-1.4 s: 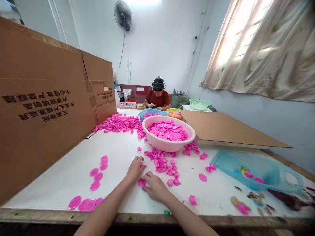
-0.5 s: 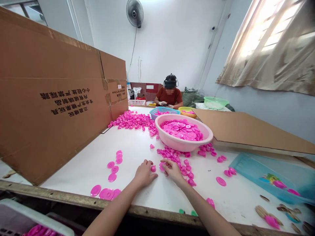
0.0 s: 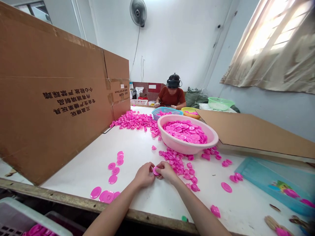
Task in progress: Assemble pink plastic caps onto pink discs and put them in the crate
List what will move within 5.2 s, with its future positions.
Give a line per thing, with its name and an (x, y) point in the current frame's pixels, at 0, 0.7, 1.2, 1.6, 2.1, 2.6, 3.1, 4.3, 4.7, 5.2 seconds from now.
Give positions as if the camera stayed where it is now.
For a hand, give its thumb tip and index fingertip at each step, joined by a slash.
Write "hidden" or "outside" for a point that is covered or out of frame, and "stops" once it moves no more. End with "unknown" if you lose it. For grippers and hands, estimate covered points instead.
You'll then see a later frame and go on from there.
pink plastic disc: (156, 171) (153, 181) hidden hidden hidden hidden hidden hidden hidden hidden
pink plastic disc: (113, 179) (113, 179) (113, 179) (113, 179) (154, 192) (161, 184) (168, 174) (157, 179) (156, 181) (77, 205)
pink plastic cap: hidden hidden hidden hidden hidden (154, 160) (154, 172) hidden hidden hidden
left hand: (155, 173)/(155, 168) (149, 163)/(151, 160) (91, 180)/(90, 184) (113, 171)/(111, 171) (163, 157)/(164, 149) (154, 161)/(152, 155) (160, 178)/(158, 172) (153, 164)/(155, 162) (152, 166)/(155, 160) (76, 186)/(78, 185)
right hand: (156, 169)/(158, 167) (151, 177)/(154, 174) (124, 187)/(118, 181) (124, 185)/(116, 176) (152, 200)/(153, 191) (162, 189)/(157, 181) (170, 171)/(168, 169) (154, 175)/(157, 173) (153, 176)/(154, 175) (123, 182)/(118, 172)

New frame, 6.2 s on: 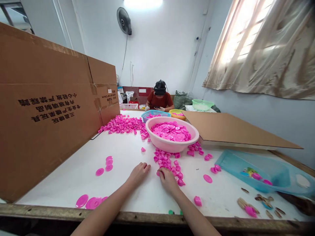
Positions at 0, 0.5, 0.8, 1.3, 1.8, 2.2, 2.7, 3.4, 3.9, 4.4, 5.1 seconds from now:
pink plastic disc: (159, 173) (160, 170) (147, 172) (147, 179) (148, 180) (145, 168) (138, 168) hidden hidden hidden hidden
pink plastic cap: (150, 166) (148, 173) hidden hidden hidden hidden hidden hidden hidden hidden hidden
pink plastic disc: (109, 168) (109, 168) (109, 168) (109, 168) (109, 168) (109, 168) (109, 168) (136, 186) (162, 175) (158, 178) (143, 173)
pink plastic cap: hidden hidden hidden hidden hidden hidden hidden hidden (153, 159) (143, 176) hidden
left hand: (147, 169)/(151, 169) (148, 176)/(152, 164) (149, 174)/(144, 157) (148, 159)/(146, 155) (147, 160)/(147, 159) (142, 161)/(144, 169) (134, 161)/(136, 171) (120, 178)/(122, 170) (154, 161)/(155, 160) (146, 178)/(144, 173) (143, 164)/(140, 165)
right hand: (161, 171)/(157, 172) (161, 167)/(161, 163) (147, 169)/(148, 168) (146, 174)/(148, 172) (147, 176)/(148, 174) (144, 168)/(145, 166) (135, 170)/(135, 170) (132, 193)/(132, 186) (165, 178)/(160, 175) (160, 175)/(157, 172) (143, 174)/(143, 171)

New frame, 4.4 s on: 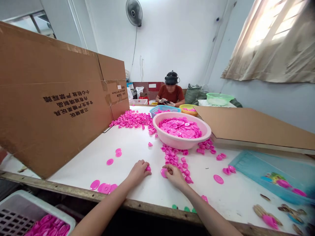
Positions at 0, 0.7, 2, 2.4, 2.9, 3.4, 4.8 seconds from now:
pink plastic disc: (164, 172) (149, 167) hidden hidden hidden hidden hidden
pink plastic disc: (110, 162) (110, 162) (110, 162) (125, 161) (173, 164) (180, 164) (151, 173)
left hand: (151, 172)/(150, 167) (149, 158)/(147, 159) (72, 178)/(69, 177) (127, 161)/(127, 160) (169, 158)/(169, 163) (158, 168)/(160, 164) (148, 158)/(149, 156)
right hand: (165, 170)/(162, 167) (149, 167)/(149, 165) (148, 168)/(145, 169) (151, 169)/(147, 165) (176, 165)/(174, 163) (180, 162)/(180, 159) (150, 170)/(150, 166)

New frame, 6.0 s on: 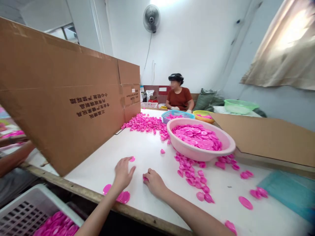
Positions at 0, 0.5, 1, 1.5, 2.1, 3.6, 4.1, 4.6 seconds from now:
pink plastic disc: (145, 179) (168, 182) (179, 178) (166, 177) (166, 184) hidden hidden hidden
pink plastic cap: (162, 151) (163, 154) (167, 175) hidden hidden hidden hidden hidden
left hand: (133, 166)/(132, 158) (164, 155)/(164, 151) (168, 177)/(169, 172) (168, 181)/(167, 169) (163, 168)/(163, 164) unknown
right hand: (145, 180)/(144, 179) (166, 183)/(164, 180) (179, 172)/(178, 171) (167, 174)/(167, 174) (166, 179)/(167, 181) (166, 180)/(165, 182) (166, 181)/(164, 181) (170, 183)/(166, 181)

